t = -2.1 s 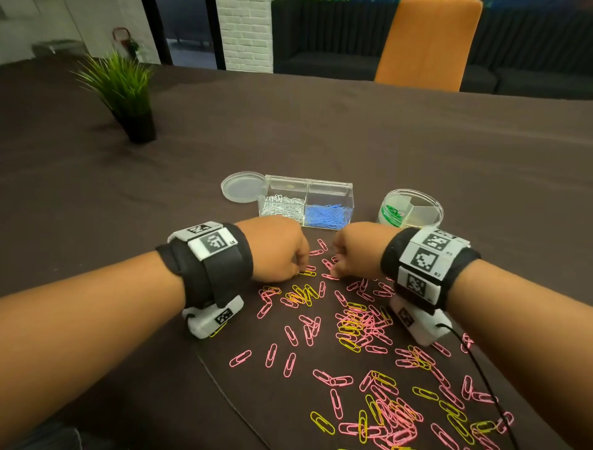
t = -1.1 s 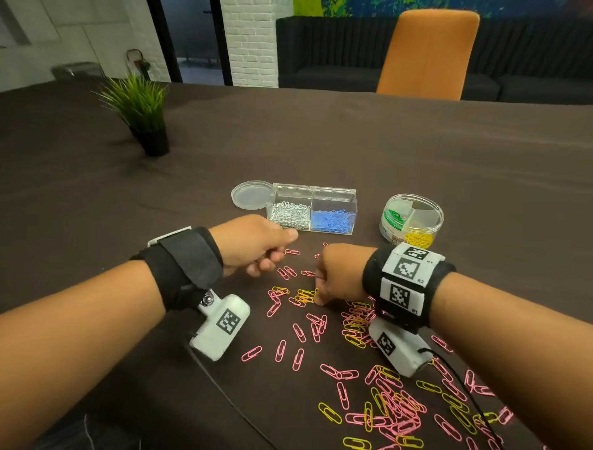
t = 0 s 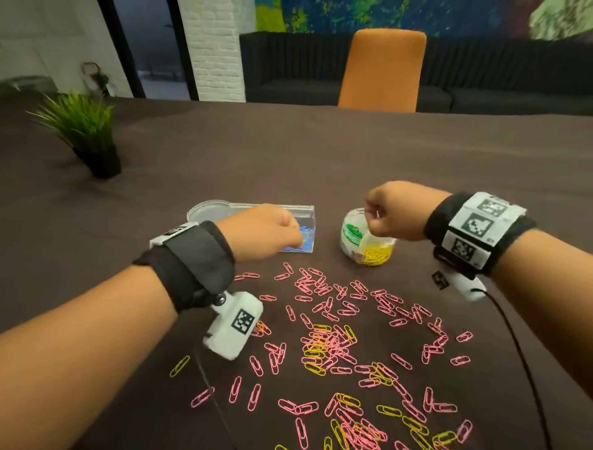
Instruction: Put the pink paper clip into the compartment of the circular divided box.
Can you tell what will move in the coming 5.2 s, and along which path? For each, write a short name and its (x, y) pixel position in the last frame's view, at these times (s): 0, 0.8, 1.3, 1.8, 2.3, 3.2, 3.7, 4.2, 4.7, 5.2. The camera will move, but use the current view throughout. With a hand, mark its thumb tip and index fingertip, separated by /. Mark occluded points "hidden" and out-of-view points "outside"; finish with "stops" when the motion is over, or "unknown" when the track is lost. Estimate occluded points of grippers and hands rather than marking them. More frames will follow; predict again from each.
yellow paper clip: hidden hidden hidden (260, 324) (217, 272) hidden hidden hidden hidden hidden
left hand: (302, 238)/(294, 244) (389, 225)/(389, 213) (345, 216)/(355, 214) (255, 322)/(258, 315) (210, 276)/(232, 276) (187, 305)/(178, 302) (288, 349)/(299, 351) (303, 343)/(299, 349) (300, 345)/(303, 334) (297, 342)/(300, 344)
right hand: (370, 223)/(373, 223) (413, 219)/(401, 210) (385, 226)/(383, 222) (323, 317)/(325, 317) (324, 310)/(328, 311) (238, 307)/(238, 311) (359, 289)/(343, 290) (348, 330)/(350, 323) (358, 314)/(364, 318) (319, 325)/(330, 322)

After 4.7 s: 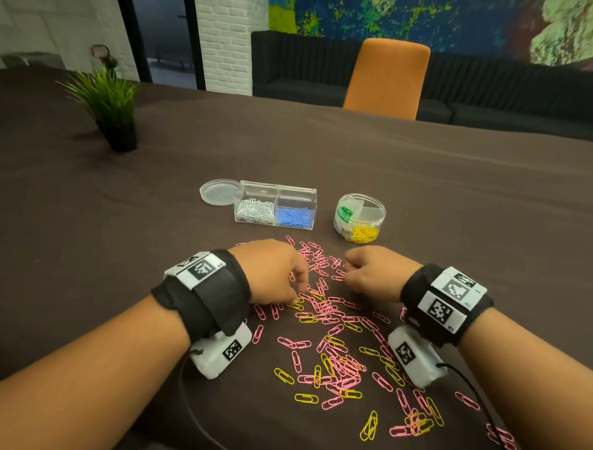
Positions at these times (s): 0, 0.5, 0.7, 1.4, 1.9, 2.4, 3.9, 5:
left hand: (298, 298)/(301, 290) (296, 296)/(297, 299) (295, 293)/(293, 302) (284, 284)/(282, 287) (290, 303)/(288, 301) (286, 309)/(285, 309) (362, 208)/(372, 212) (308, 275)/(294, 289)
right hand: (349, 278)/(354, 280) (314, 286)/(324, 286) (323, 275)/(334, 276) (317, 290)/(318, 292) (362, 204)/(359, 204) (374, 208)/(358, 207) (424, 273)/(432, 254) (368, 310)/(369, 312)

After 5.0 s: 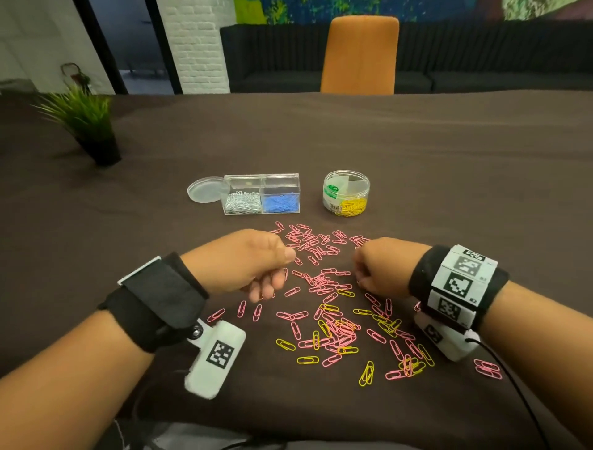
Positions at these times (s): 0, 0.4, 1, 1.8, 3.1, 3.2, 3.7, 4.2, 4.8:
yellow paper clip: (346, 293) (346, 293) (378, 264) hidden hidden hidden hidden hidden hidden
left hand: (296, 251)/(284, 265) (295, 338)/(294, 335) (324, 308)/(314, 307) (307, 277)/(298, 281) (339, 167)/(340, 176) (333, 175)/(333, 177) (335, 179)/(329, 172) stops
right hand: (358, 277)/(360, 280) (347, 275)/(346, 284) (379, 273)/(365, 268) (371, 184)/(359, 192) (363, 181)/(365, 180) (350, 190)/(356, 187) (349, 203)/(359, 185) (350, 200)/(361, 191) (350, 199)/(361, 191)

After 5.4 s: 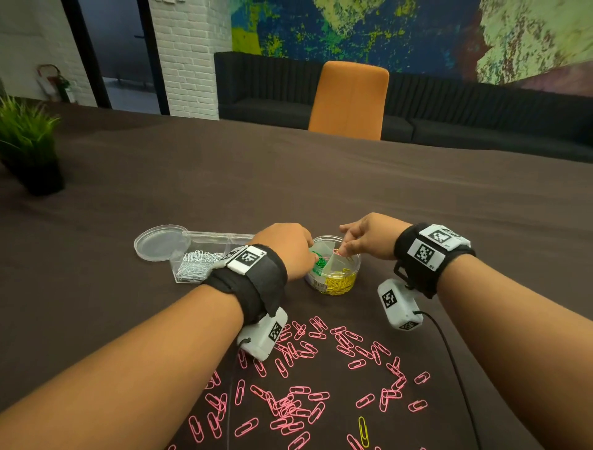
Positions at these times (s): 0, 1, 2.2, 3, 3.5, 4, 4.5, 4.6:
bunch of yellow paper clips: hidden hidden outside outside outside outside (425, 428) hidden
left hand: (315, 252)/(314, 240) (348, 244)/(361, 245) outside outside outside outside outside (272, 423)/outside
right hand: (339, 254)/(343, 254) (370, 259)/(367, 252) (371, 422)/(372, 421) outside outside outside (422, 441)/(414, 423) outside/(380, 449)

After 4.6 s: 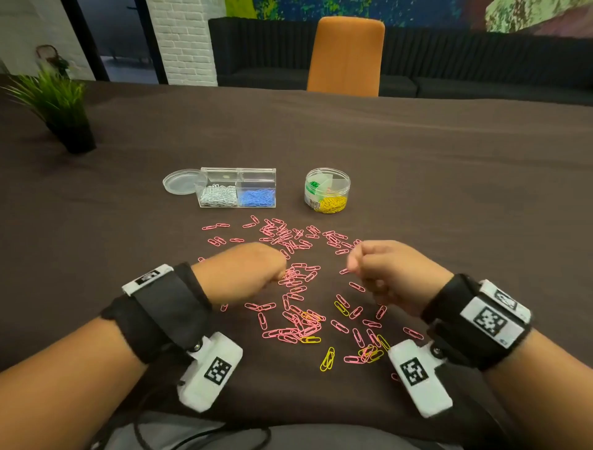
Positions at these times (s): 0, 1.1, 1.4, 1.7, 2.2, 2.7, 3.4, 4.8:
bunch of yellow paper clips: hidden hidden hidden hidden hidden (375, 355) (375, 355) (401, 307)
left hand: (279, 264)/(273, 281) (307, 180)/(323, 187) (331, 181)/(346, 179) (311, 176)/(328, 171) (310, 179)/(323, 172) (308, 313)/(311, 306) (299, 308)/(295, 312) (329, 342)/(330, 330)
right hand: (354, 274)/(350, 272) (344, 260)/(353, 263) (371, 198)/(360, 197) (339, 171)/(330, 175) (344, 172)/(328, 172) (375, 331)/(371, 327) (394, 322)/(391, 321) (417, 324)/(392, 304)

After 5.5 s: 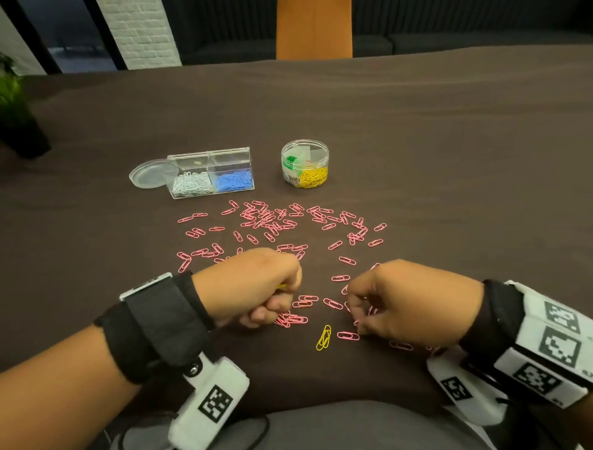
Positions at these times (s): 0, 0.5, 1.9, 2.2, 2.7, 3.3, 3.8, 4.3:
pink paper clip: hidden hidden hidden hidden hidden (321, 157) (308, 157) (318, 170)
small bunch of pink paper clips: hidden hidden hidden hidden hidden hidden (264, 183) (298, 135)
left hand: (297, 284)/(286, 290) (339, 354)/(313, 332) (307, 129)/(310, 139) (304, 153)/(321, 150) (283, 219)/(287, 202) (265, 221)/(275, 226) (262, 183)/(265, 181) (290, 138)/(296, 136)
right hand: (358, 317)/(360, 320) (362, 324)/(368, 325) (335, 132)/(320, 129) (341, 207)/(346, 193) (337, 248)/(320, 250) (323, 163)/(320, 163) (317, 131)/(305, 131) (318, 181)/(311, 131)

